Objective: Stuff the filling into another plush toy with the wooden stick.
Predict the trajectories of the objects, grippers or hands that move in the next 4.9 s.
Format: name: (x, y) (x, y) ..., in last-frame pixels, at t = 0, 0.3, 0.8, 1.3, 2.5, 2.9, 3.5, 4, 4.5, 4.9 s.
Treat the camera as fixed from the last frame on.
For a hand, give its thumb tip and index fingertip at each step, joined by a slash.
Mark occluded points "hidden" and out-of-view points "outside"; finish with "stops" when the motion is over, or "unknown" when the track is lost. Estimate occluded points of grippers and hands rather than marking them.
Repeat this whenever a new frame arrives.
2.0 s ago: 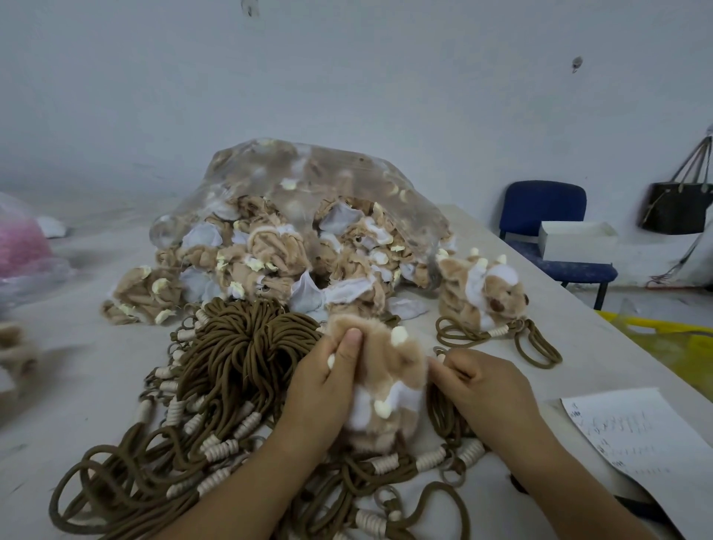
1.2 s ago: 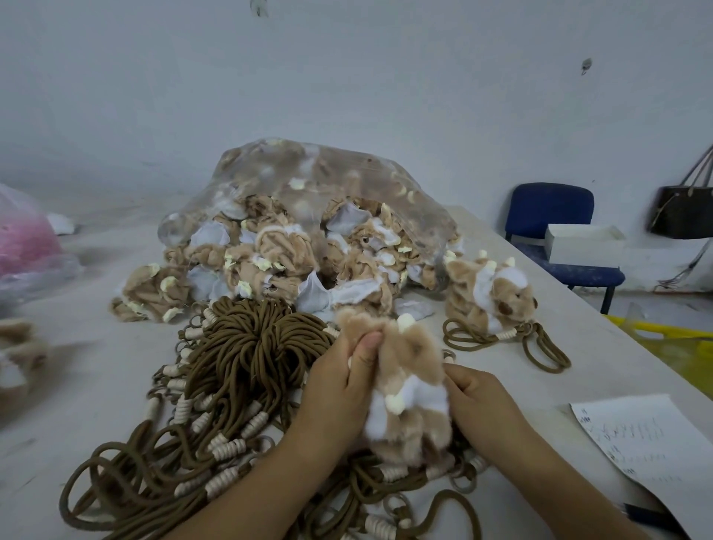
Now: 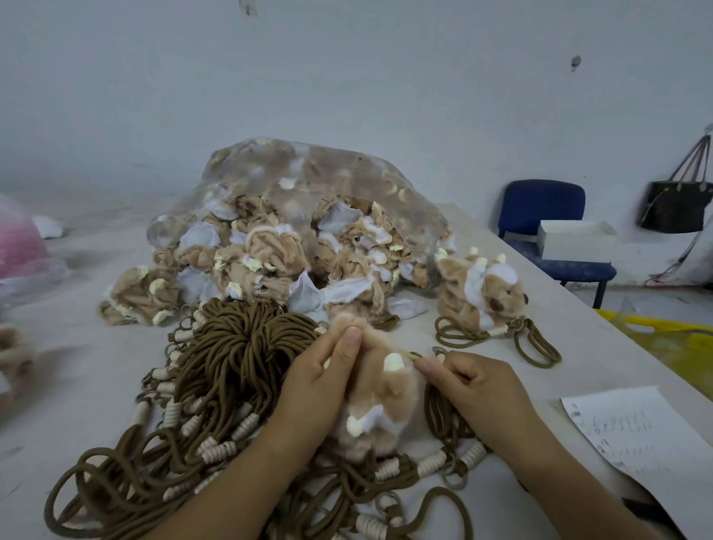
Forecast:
tan and white plush toy: (375, 390) (377, 382) (375, 375) (367, 351) (370, 360) (371, 360) (378, 375) (374, 365) (363, 379) (382, 411)
thin wooden stick: (419, 357) (418, 357) (452, 360) (420, 366) (416, 367) (414, 368) (407, 365) (405, 359) (398, 369) (395, 372)
left hand: (356, 325)/(377, 331) (353, 332)/(375, 326) (348, 325)/(349, 334) (347, 328)/(349, 315) (330, 326)/(353, 333) (350, 331)/(363, 324) (368, 340)/(383, 345) (359, 332)/(376, 344) (340, 325)/(372, 325) (361, 338)/(397, 350)
right hand: (421, 365)/(461, 390) (425, 365)/(459, 393) (429, 348)/(471, 388) (416, 370)/(455, 393) (418, 374)/(461, 398) (418, 374)/(462, 398) (415, 371)/(442, 401) (415, 368)/(454, 394) (408, 375)/(453, 400) (403, 378)/(440, 407)

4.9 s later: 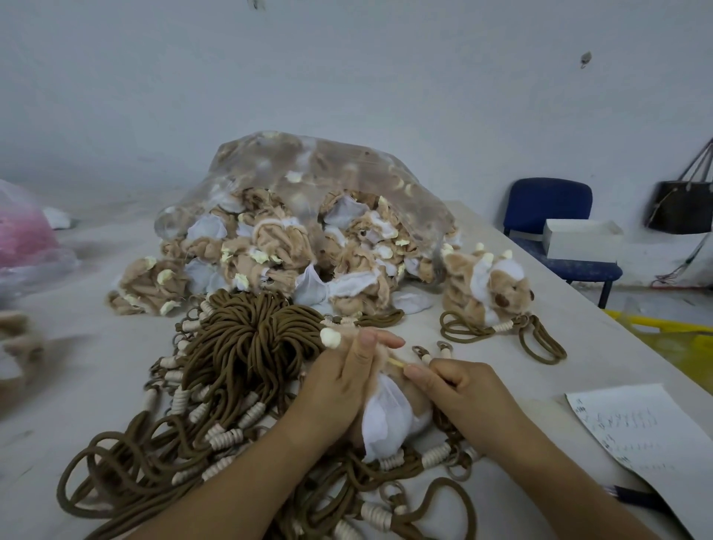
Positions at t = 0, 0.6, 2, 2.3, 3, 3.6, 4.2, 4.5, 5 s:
tan and white plush toy: (388, 401) (368, 355) (388, 391) (388, 386) (381, 372) (380, 382) (383, 363) (365, 349) (393, 382)
thin wooden stick: (401, 364) (416, 351) (411, 361) (411, 359) (408, 357) (418, 358) (423, 347) (440, 334) (523, 406)
left hand: (368, 329)/(403, 342) (344, 315)/(366, 313) (376, 334)/(406, 331) (381, 335)/(395, 345) (366, 330)/(375, 354) (356, 327)/(371, 356) (366, 333)/(375, 334) (338, 325)/(354, 319) (384, 343)/(400, 338)
right hand: (409, 369)/(445, 400) (425, 356)/(460, 389) (420, 364)/(458, 388) (420, 361)/(454, 392) (418, 360)/(449, 394) (433, 361)/(474, 384) (434, 352)/(482, 381) (458, 343)/(477, 374) (398, 361)/(409, 365)

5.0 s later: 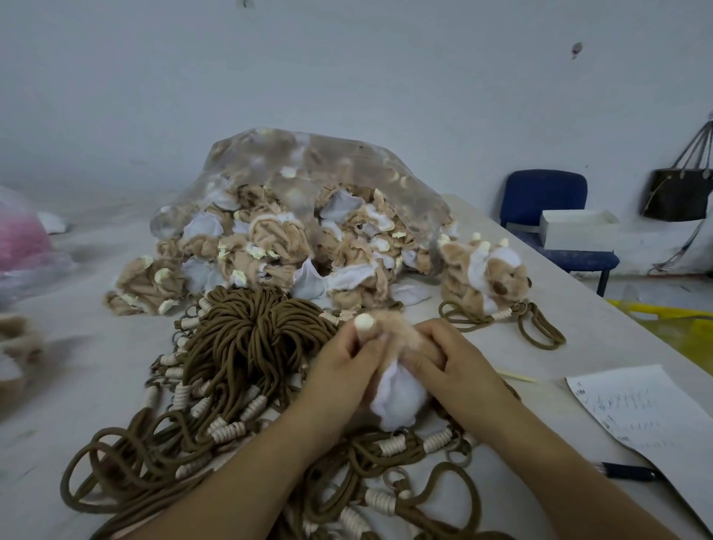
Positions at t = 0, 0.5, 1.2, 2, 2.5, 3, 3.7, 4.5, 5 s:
tan and white plush toy: (393, 370) (411, 353) (415, 375) (407, 356) (394, 356) (383, 353) (416, 355) (408, 382) (408, 364)
left hand: (383, 331)/(398, 326) (434, 376)/(417, 330) (389, 341)/(395, 339) (381, 341)/(379, 346) (394, 346)/(386, 352) (379, 338)/(366, 346) (405, 361)/(419, 333) (406, 362)/(410, 322) (415, 358)/(407, 308)
right hand: (398, 349)/(409, 353) (421, 327)/(440, 352) (434, 319)/(422, 360) (446, 307)/(446, 331) (401, 340)/(409, 353) (384, 353)/(395, 366) (421, 331)/(414, 346) (405, 351)/(422, 369) (422, 329)/(428, 356)

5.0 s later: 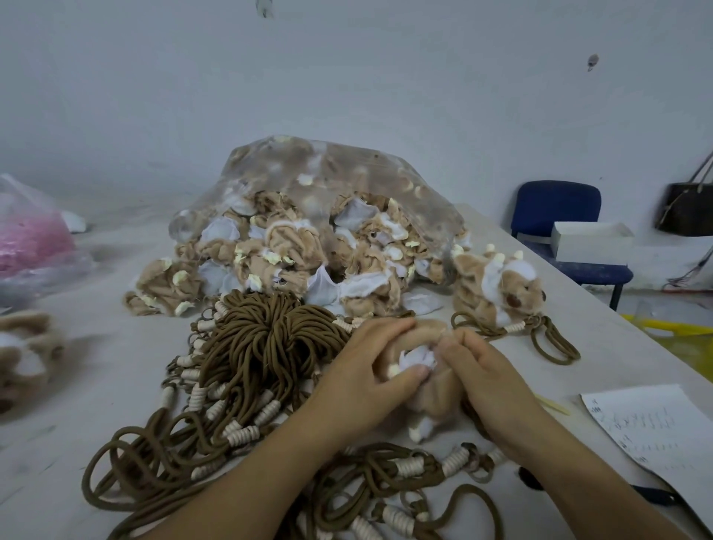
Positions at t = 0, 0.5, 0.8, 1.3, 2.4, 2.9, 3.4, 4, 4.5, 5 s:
tan and white plush toy: (422, 375) (397, 377) (425, 371) (421, 376) (404, 374) (407, 383) (423, 362) (423, 356) (394, 367) (404, 393)
left hand: (430, 370)/(423, 319) (394, 349)/(369, 358) (397, 370)/(397, 366) (406, 346)/(408, 360) (374, 317)/(386, 329) (369, 312)/(389, 327) (400, 353)/(403, 356) (404, 343)/(408, 353) (374, 328)/(376, 348) (409, 355)/(400, 362)
right hand: (437, 340)/(443, 368) (399, 358)/(409, 376) (445, 339)/(452, 363) (430, 340)/(453, 361) (435, 332)/(444, 315) (451, 322)/(415, 326) (474, 312)/(440, 319) (471, 310)/(436, 313) (438, 334)/(429, 353) (407, 359)/(405, 351)

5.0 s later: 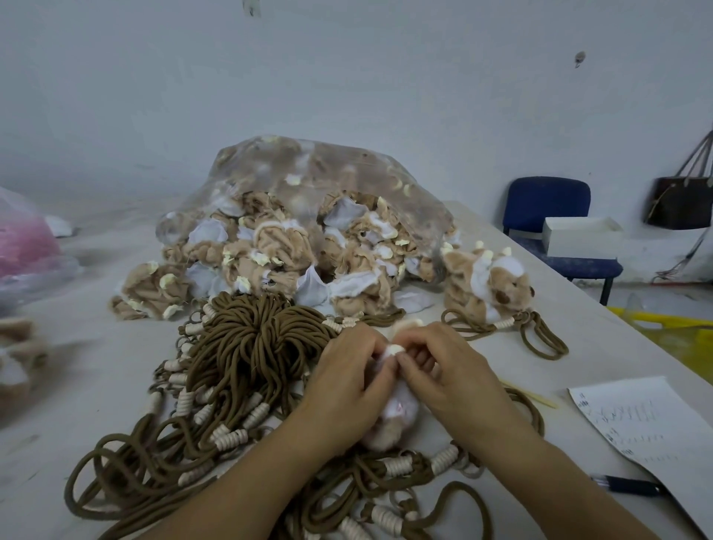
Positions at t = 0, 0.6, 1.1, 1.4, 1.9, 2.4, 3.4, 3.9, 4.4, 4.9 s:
tan and white plush toy: (392, 392) (391, 378) (364, 347) (341, 344) (335, 354) (355, 351) (380, 357) (388, 343) (384, 353) (403, 308)
thin wooden stick: (524, 392) (524, 392) (439, 368) (436, 308) (423, 349) (412, 343) hidden hidden (424, 343) (435, 347)
left hand: (397, 354)/(388, 361) (386, 344)/(401, 347) (337, 315)/(358, 311) (316, 307)/(332, 300) (317, 309)/(336, 308) (327, 300)/(352, 301) (343, 315)/(366, 338) (356, 316)/(362, 346) (345, 315)/(358, 342) (365, 314)/(360, 293)
right hand: (396, 358)/(392, 350) (407, 342)/(410, 349) (438, 365)/(450, 372) (464, 328)/(462, 336) (422, 351)/(436, 362) (434, 354)/(442, 372) (422, 350)/(439, 382) (425, 346)/(441, 380) (439, 342)/(463, 372) (453, 322)/(456, 358)

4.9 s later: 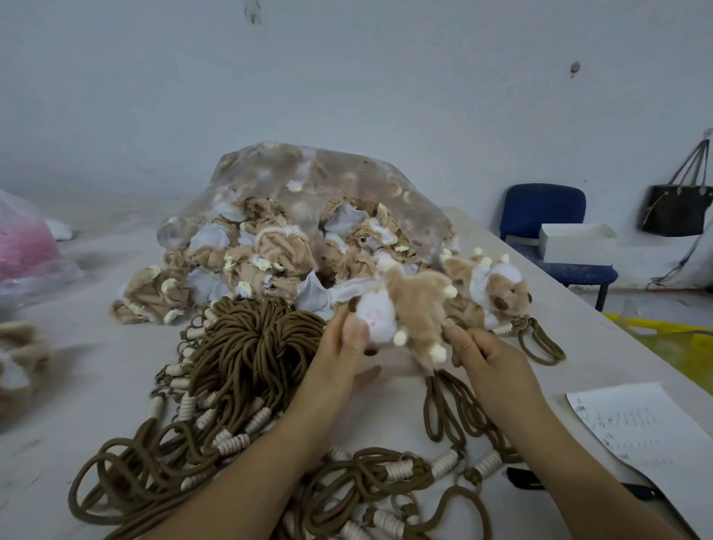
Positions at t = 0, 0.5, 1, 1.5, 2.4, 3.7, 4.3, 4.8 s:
tan and white plush toy: (404, 314) (367, 341) (389, 364) (395, 372) (402, 380) (400, 379) (407, 398) (360, 365)
thin wooden stick: (436, 352) (444, 355) (486, 383) (536, 416) stops
left hand: (368, 320)/(361, 298) (350, 327)/(353, 304) (392, 357)/(387, 342) (401, 378)/(405, 362) (404, 376)/(403, 370) (422, 376)/(422, 328) (404, 369)/(414, 380) (347, 325)/(353, 339)
right hand: (453, 328)/(456, 363) (458, 336)/(480, 383) (418, 348)/(417, 354) (402, 366)/(408, 351) (408, 378)/(420, 369) (414, 350)/(406, 348) (413, 349)/(408, 348) (397, 466)/(410, 440)

